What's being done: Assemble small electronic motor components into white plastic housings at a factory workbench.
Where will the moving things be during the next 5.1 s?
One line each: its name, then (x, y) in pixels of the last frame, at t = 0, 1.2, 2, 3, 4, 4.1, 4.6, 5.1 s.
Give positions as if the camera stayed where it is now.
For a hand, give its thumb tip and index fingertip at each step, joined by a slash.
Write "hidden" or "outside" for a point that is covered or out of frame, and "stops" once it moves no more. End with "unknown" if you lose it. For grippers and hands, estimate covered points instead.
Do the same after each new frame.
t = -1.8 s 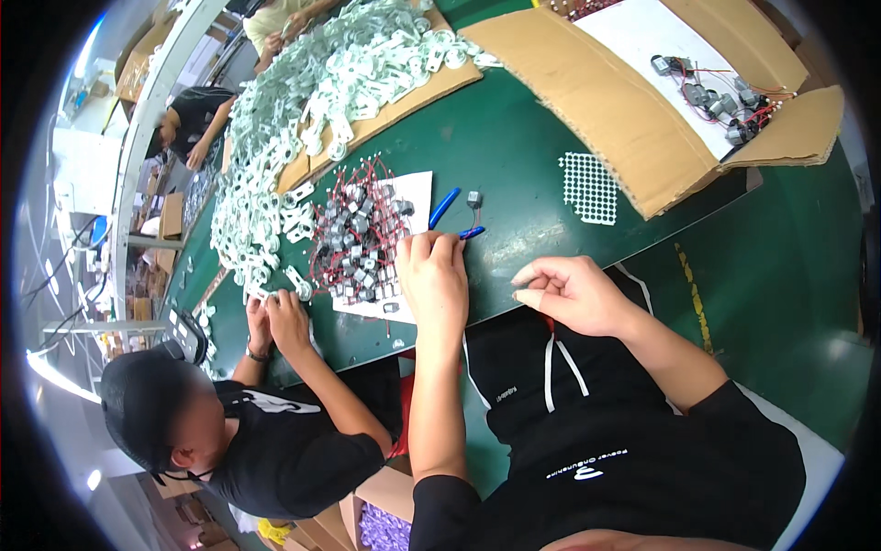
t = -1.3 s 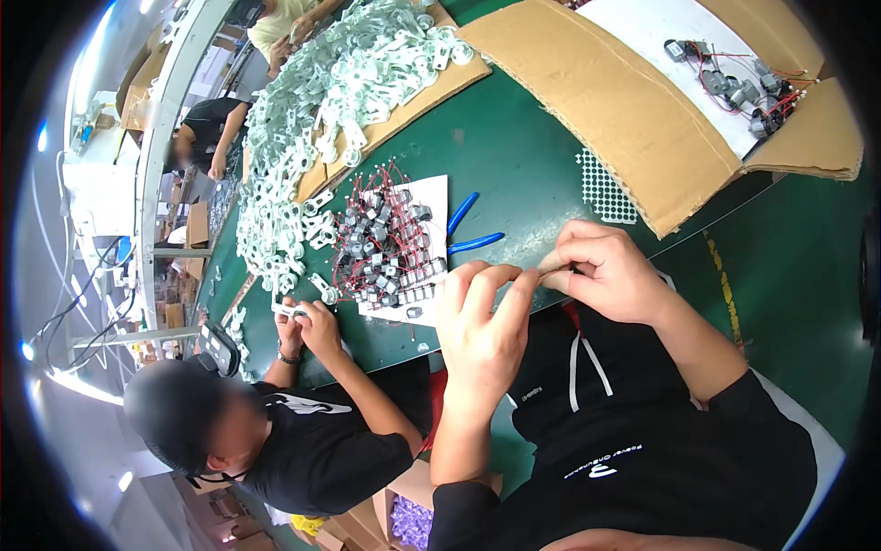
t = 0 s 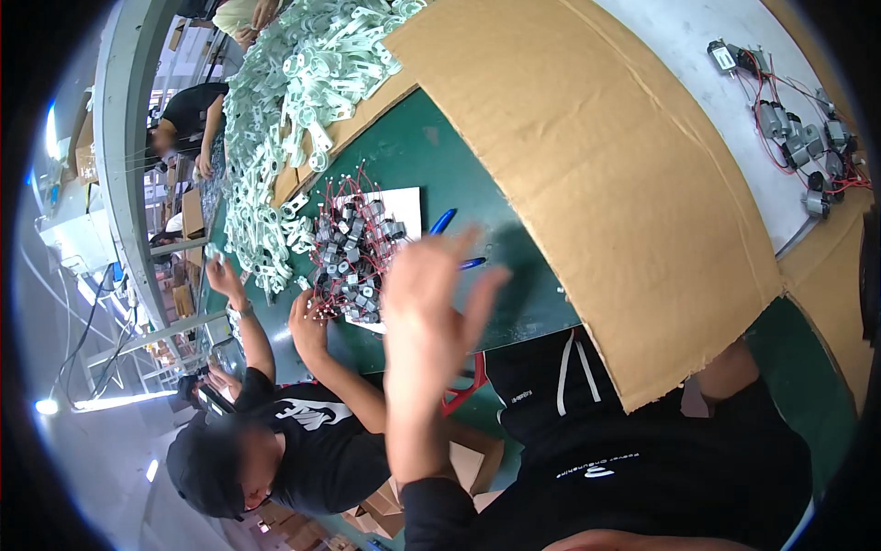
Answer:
white plastic housing: hidden (518, 268) (529, 295) (522, 316) stops
left hand: (495, 274)/(474, 233) (520, 282)/(507, 246) (514, 308)/(506, 297) (521, 336)/(515, 335) stops
right hand: (606, 263)/(608, 251) (592, 240)/(593, 226) (594, 267)/(590, 264) (550, 313)/(547, 311) (545, 329)/(541, 319) (546, 327)/(542, 318) (539, 316)/(535, 302) (542, 316)/(529, 310)

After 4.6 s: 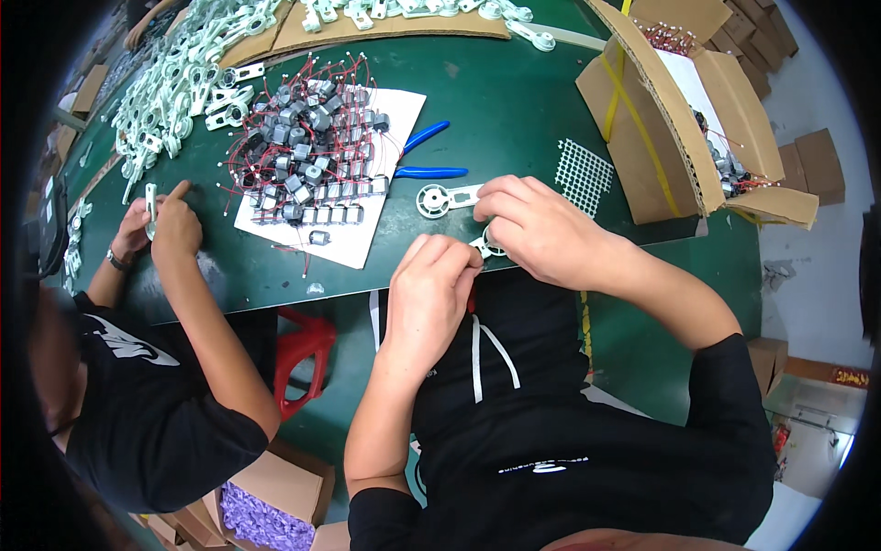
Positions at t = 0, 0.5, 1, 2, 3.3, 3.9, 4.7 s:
small gray motor with wires: hidden hidden hidden hidden (490, 204) (509, 211) (532, 220)
right hand: (504, 247)/(501, 233) (504, 249)/(497, 239) (496, 253)/(497, 240) (502, 245)/(503, 236) (535, 200)/(520, 189) (509, 225)/(511, 210) (532, 241)/(527, 221)

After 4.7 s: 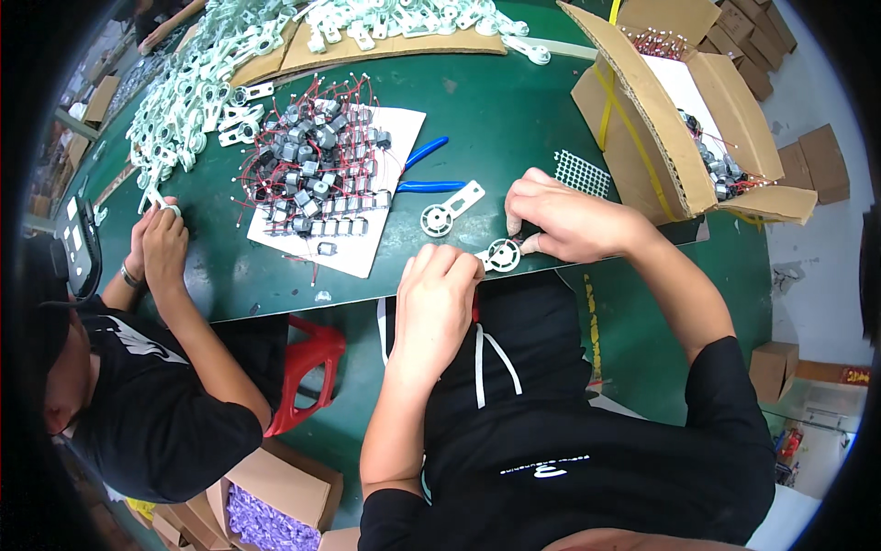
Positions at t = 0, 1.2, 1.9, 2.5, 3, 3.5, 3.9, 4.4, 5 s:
white plastic housing: (491, 258) (497, 244) (483, 255) (474, 255) (487, 260) (485, 263) (484, 266) (484, 267) (488, 273)
small gray motor with wires: (529, 230) hidden (500, 245) (499, 239) (511, 247) (511, 253) (515, 253) (512, 255) (516, 263)
left hand: (475, 279)/(476, 276) (492, 266)/(481, 243) (487, 271)/(471, 245) (485, 268)/(464, 243) (497, 276)/(484, 249) (496, 278)/(480, 252) (494, 279)/(478, 253) (492, 280)/(478, 255) (504, 287)/(493, 261)
right hand: (530, 250)/(524, 231) (536, 232)/(537, 220) (516, 258)/(504, 237) (505, 259)/(499, 238) (514, 234)/(487, 231) (510, 248)/(494, 239) (518, 265)/(510, 245) (514, 267)/(512, 240) (518, 265)/(493, 252)

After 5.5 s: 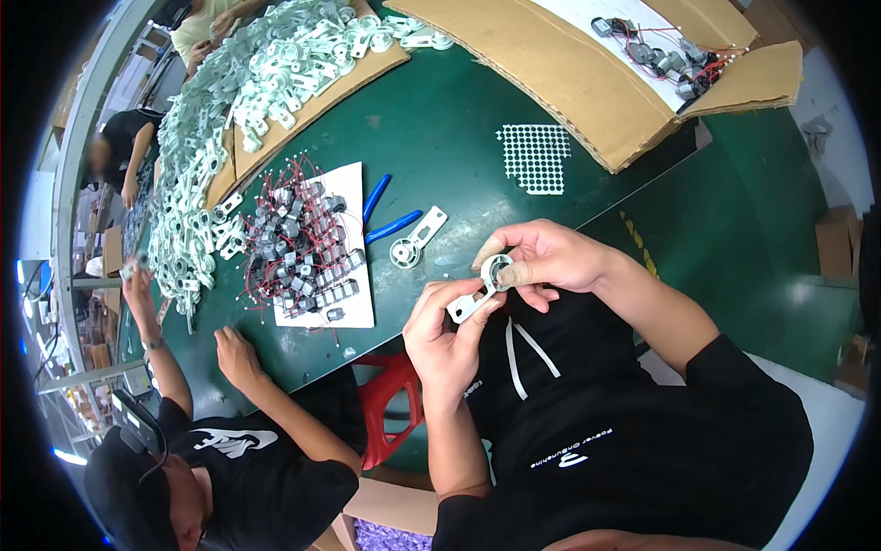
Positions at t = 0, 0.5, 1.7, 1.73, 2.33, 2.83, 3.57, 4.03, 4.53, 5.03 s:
white plastic housing: (480, 289) (479, 300) (474, 308) (476, 307) (243, 211) (247, 171) stops
white plastic housing: (418, 238) (418, 238) (418, 238) (418, 238) (418, 238) (426, 240) (408, 339) (416, 328) (384, 327) (380, 280)
left hand: (501, 302)/(479, 280) (496, 311)/(471, 288) (488, 316)/(465, 291) (490, 315)/(468, 292) (287, 255)/(227, 232) (436, 262)/(410, 244) (424, 355)/(408, 338) (436, 348)/(417, 329) (377, 344)/(373, 321) (398, 294)/(378, 268)
right hand: (500, 275)/(481, 270) (494, 290)/(480, 281) (504, 298)/(490, 283) (505, 299)/(490, 285) (502, 289)/(486, 265) (501, 298)/(493, 279) (367, 217)/(355, 209) (352, 219)/(362, 215) (362, 223)/(363, 222) (479, 232)/(482, 225)

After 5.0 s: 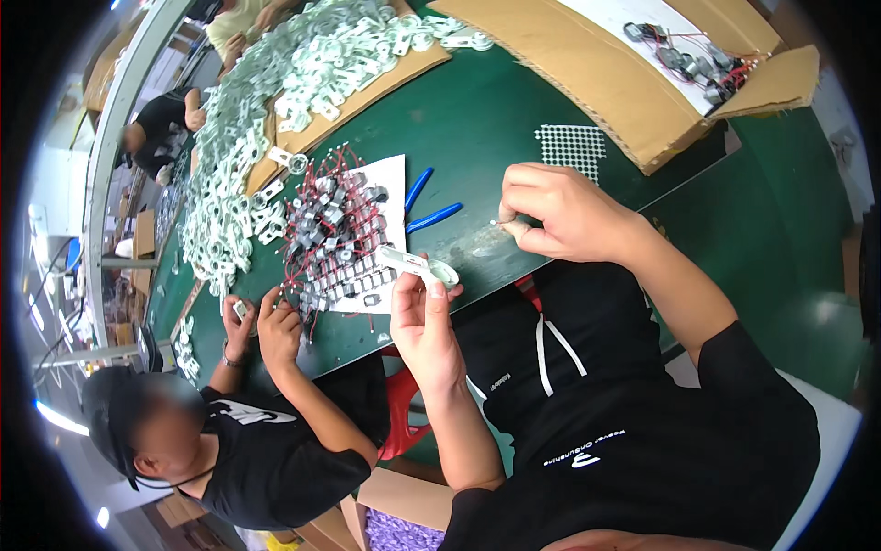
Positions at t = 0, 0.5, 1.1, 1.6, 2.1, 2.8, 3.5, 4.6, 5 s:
white plastic housing: (418, 267) (409, 275) (419, 278) (444, 289) (457, 298) (455, 295) (463, 281) (458, 305) (461, 342)
left hand: (435, 282)/(417, 257) (423, 289)/(411, 270) (428, 294)/(418, 275) (463, 302)/(438, 271) (480, 309)/(453, 275) (482, 310)/(457, 278) (474, 298)/(455, 276) (472, 319)/(456, 317) (463, 354)/(454, 347)
right hand: (517, 226)/(520, 219) (497, 242)/(498, 227) (495, 244)/(493, 231) (490, 273)/(499, 267) (489, 291)/(495, 282) (486, 297)/(489, 290) (486, 289)/(487, 279) (496, 286)/(465, 271) (499, 345)/(475, 344)

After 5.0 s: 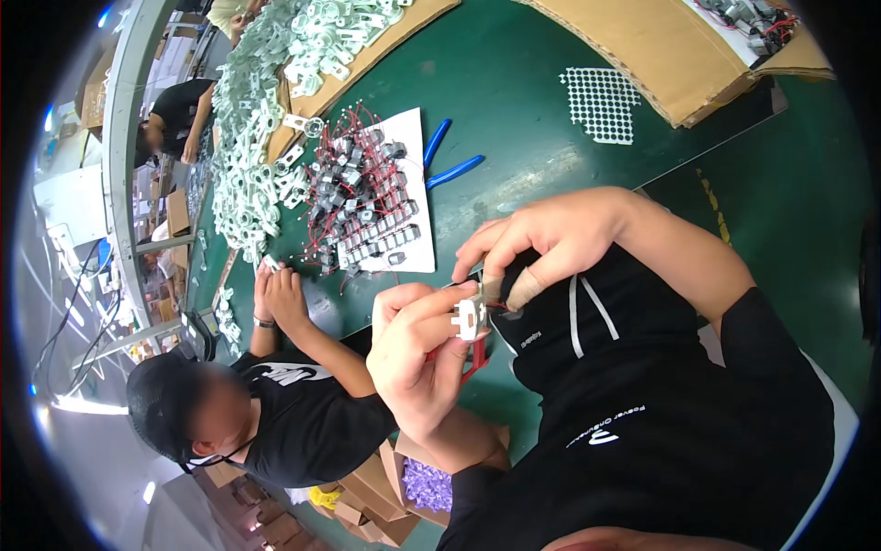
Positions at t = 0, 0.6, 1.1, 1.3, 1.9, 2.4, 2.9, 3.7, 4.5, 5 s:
white plastic housing: (471, 315) (447, 287) (445, 282) (441, 279) (451, 280) (468, 283) (471, 268) (476, 264) (478, 266) (492, 260)
small gray motor with wires: (511, 311) (503, 295) (493, 263) (485, 270) (480, 271) (493, 269) (499, 258) (501, 252) (500, 254) hidden
left hand: (480, 322)/(467, 317) (459, 302)/(439, 298) (455, 295)/(436, 292) (456, 293)/(433, 286) (464, 291)/(436, 283) (487, 288)/(469, 282) (436, 294)/(422, 292) (438, 289)/(425, 284) (468, 280)/(424, 247) (492, 285)/(473, 275)
right hand: (519, 311)/(494, 310) (517, 320)/(510, 296) (504, 283)/(507, 257) (494, 292)/(492, 265) (497, 253)/(466, 238) (486, 264)/(469, 264) (494, 256)/(482, 253) (503, 268)/(482, 246) (506, 266)/(485, 247) (510, 260)/(501, 238)

